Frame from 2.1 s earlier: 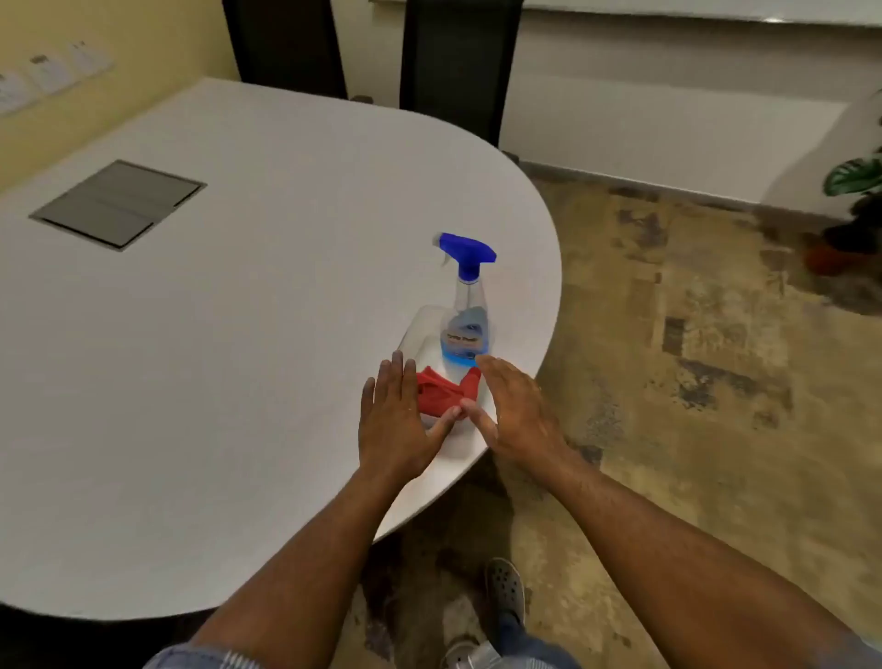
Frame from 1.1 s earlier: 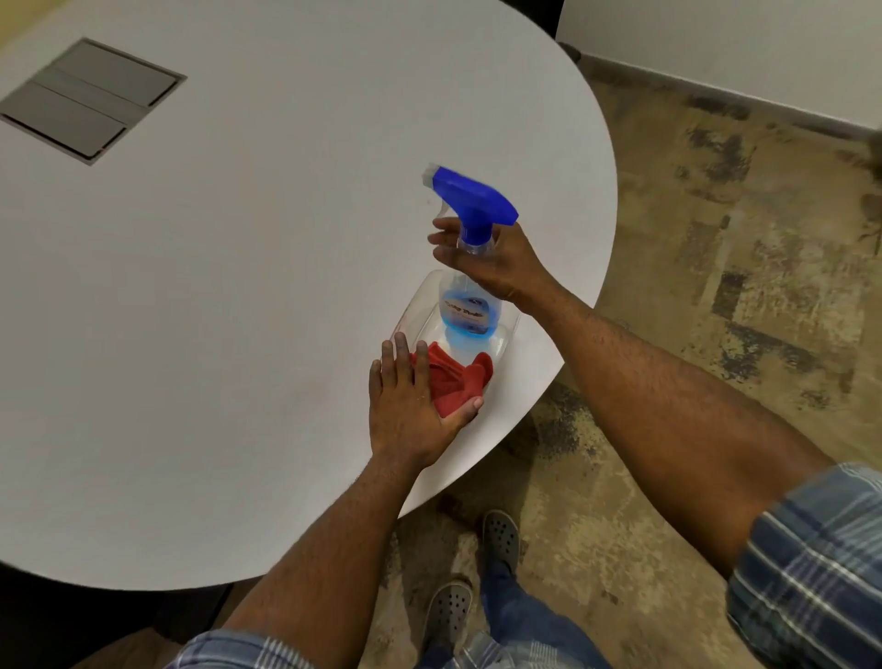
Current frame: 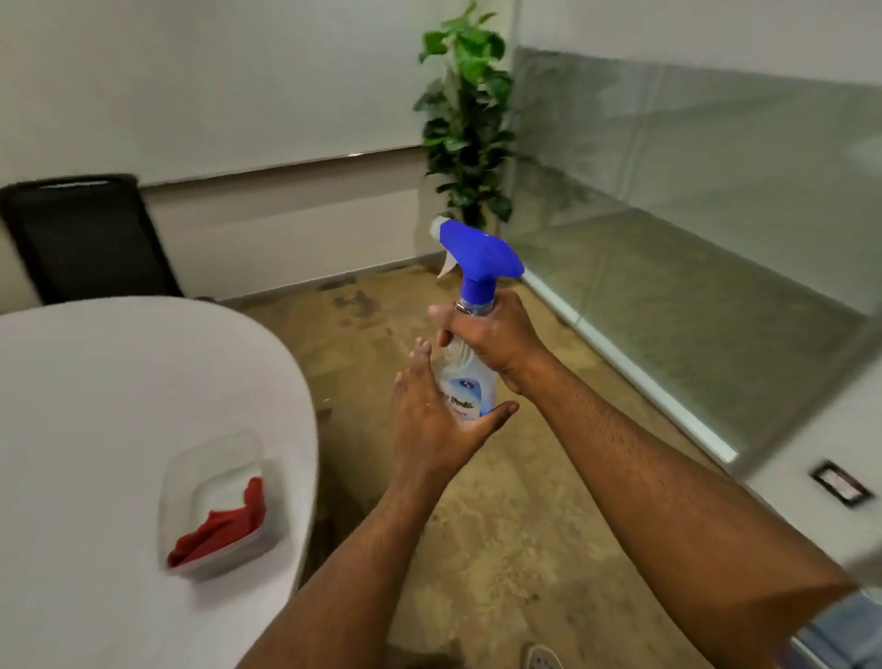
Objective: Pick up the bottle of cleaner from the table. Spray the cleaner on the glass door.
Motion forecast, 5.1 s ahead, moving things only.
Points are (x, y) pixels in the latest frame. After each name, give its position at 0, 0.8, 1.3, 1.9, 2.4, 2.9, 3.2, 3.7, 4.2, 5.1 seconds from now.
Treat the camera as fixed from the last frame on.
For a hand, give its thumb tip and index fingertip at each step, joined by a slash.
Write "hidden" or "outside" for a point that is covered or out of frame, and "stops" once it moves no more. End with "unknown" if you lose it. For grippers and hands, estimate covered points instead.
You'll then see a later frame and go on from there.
spray bottle of blue cleaner: (469, 338) outside outside hidden hidden hidden hidden hidden hidden hidden
left hand: (518, 400)/(433, 340) outside outside outside unknown
right hand: (443, 308)/(455, 334) outside outside unknown

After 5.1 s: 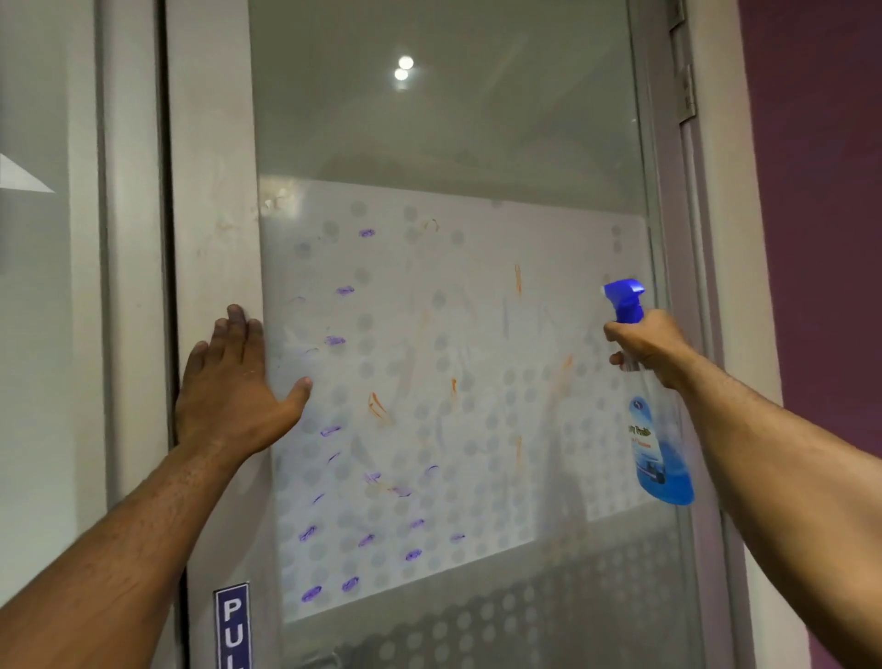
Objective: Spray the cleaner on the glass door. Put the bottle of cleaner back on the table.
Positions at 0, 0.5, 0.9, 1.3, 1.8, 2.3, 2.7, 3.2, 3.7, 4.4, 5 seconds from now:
spray bottle of blue cleaner: (648, 397) (444, 426) (415, 568) (424, 666) (470, 587) (604, 527) (675, 538) (636, 609) outside hidden hidden
left hand: (305, 377)/(247, 321) (286, 377)/(246, 312) (282, 378)/(245, 311) (296, 378)/(246, 314) (298, 370)/(245, 321) (303, 372)/(244, 320) (304, 374)/(243, 322) (308, 397)/(257, 351) outside unknown
right hand: (608, 335)/(619, 333) (406, 356)/(413, 353) (382, 487)/(385, 483) (393, 572)/(396, 565) (450, 516)/(452, 511) (594, 456)/(599, 454) (648, 467)/(663, 466) (605, 521)/(607, 502) outside unknown

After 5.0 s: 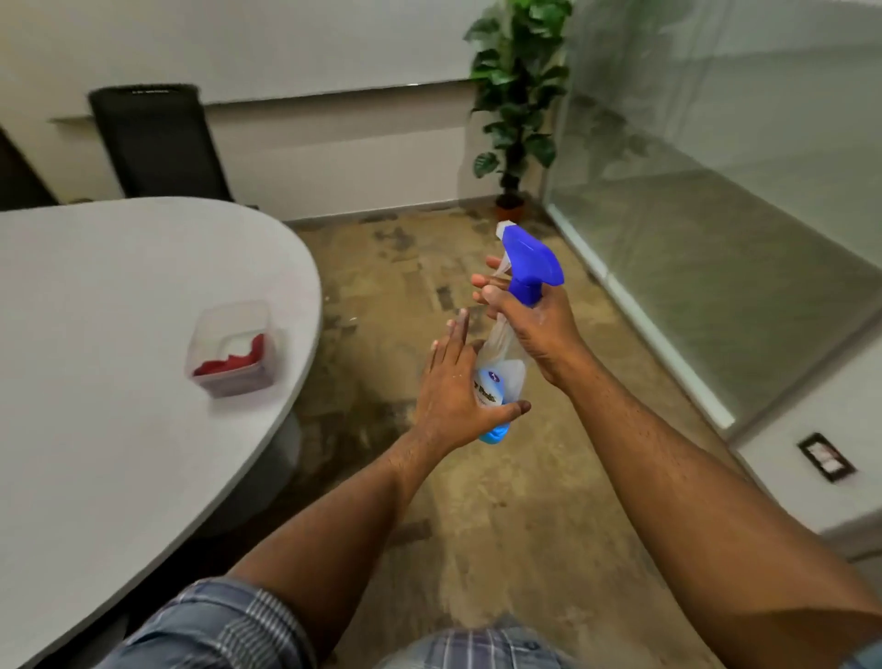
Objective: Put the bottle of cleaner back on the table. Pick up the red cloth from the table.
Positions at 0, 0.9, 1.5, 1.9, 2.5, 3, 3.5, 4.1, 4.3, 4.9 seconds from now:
spray bottle of blue cleaner: (507, 339) (255, 276) (249, 234) (257, 261) stops
red cloth: (232, 361) (232, 361) (232, 361) (232, 361) (232, 361) (233, 364) (234, 329) (242, 295) (241, 288) (262, 301)
left hand: (530, 400)/(480, 329) (281, 313)/(219, 287) (264, 352)/(188, 355) (262, 348)/(186, 355) (263, 348)/(184, 352) (261, 347)/(181, 353) (251, 321)/(196, 324) (211, 284)/(214, 285) (194, 265)/(198, 265) (221, 255)/(223, 253)
right hand: (482, 289)/(480, 266) (208, 242)/(227, 231) (225, 215)/(236, 211) (235, 241)/(246, 238) (239, 307)/(242, 298) (258, 353)/(255, 351) (210, 311)/(206, 303) (208, 247)/(217, 250) (210, 238)/(220, 240) (303, 264)/(312, 256)

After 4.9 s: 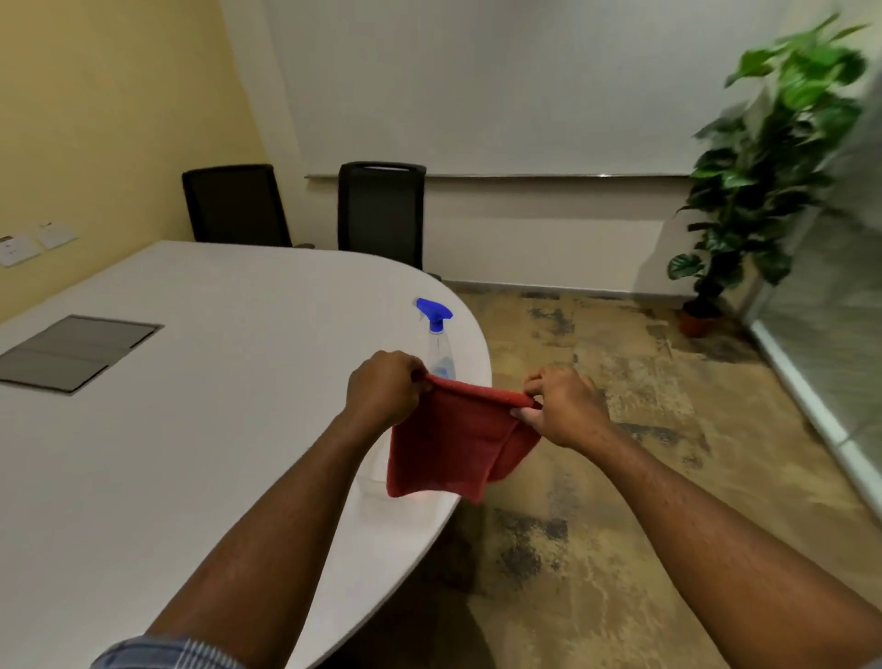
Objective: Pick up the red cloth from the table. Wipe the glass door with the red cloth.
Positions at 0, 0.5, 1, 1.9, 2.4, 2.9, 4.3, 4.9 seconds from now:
red cloth: (455, 439) (740, 579) outside hidden hidden hidden hidden hidden
left hand: (431, 382)/(431, 377) (689, 481)/(694, 482) unknown
right hand: (514, 411)/(523, 400) (802, 616)/(809, 598) outside unknown

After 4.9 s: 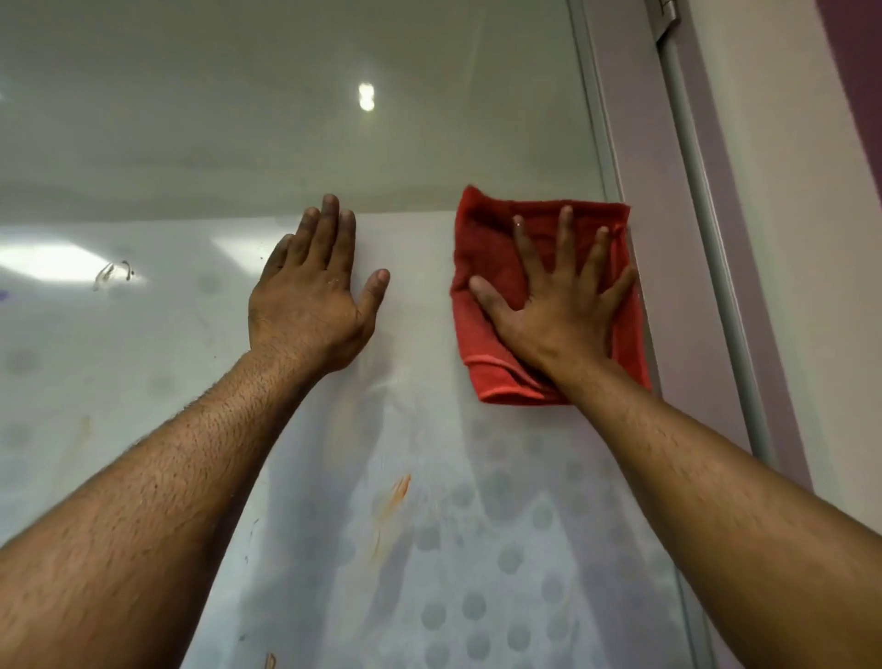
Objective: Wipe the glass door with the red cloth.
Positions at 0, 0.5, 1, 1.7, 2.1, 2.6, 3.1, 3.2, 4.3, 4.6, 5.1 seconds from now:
red cloth: (547, 301) (557, 283) (444, 247) (336, 330) (361, 275) (293, 300) (112, 523) (194, 356) outside (4, 287) outside
left hand: (376, 264)/(339, 200) (333, 253)/(310, 192) (241, 254)/(227, 191) (171, 260)/(149, 197) (62, 262)/(43, 196) outside outside outside outside outside outside
right hand: (481, 280)/(523, 217) (493, 264)/(513, 209) (392, 219)/(421, 169) (268, 347)/(281, 275) (280, 250)/(310, 192) (226, 289)/(239, 228) (78, 484)/(48, 416) (127, 346)/(132, 279) outside outside outside

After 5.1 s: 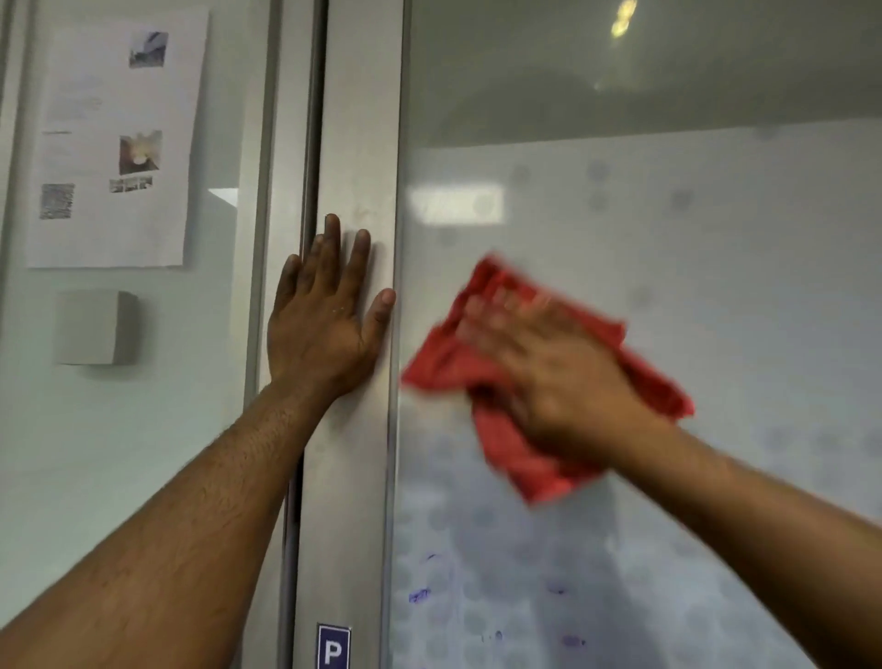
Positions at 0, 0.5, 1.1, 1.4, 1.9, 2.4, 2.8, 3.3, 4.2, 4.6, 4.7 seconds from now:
red cloth: (540, 378) (557, 466) (644, 439) (695, 452) outside outside outside outside outside (750, 638) (711, 503)
left hand: (381, 292)/(356, 230) (394, 326)/(366, 264) (456, 338)/(418, 275) (561, 316)/(518, 250) (686, 333)/(634, 259) (770, 340)/(699, 258) (804, 386)/(729, 288) (813, 410)/(755, 310) (747, 406)/(703, 319) (528, 425)/(498, 353) (489, 424)/(460, 356)
right hand: (493, 360)/(474, 305) (514, 472)/(470, 419) (596, 436)/(582, 368) (642, 480)/(633, 408) (822, 400)/(848, 329) outside outside outside (765, 554)/(807, 484) (677, 592)/(686, 511) (645, 472)/(677, 408)

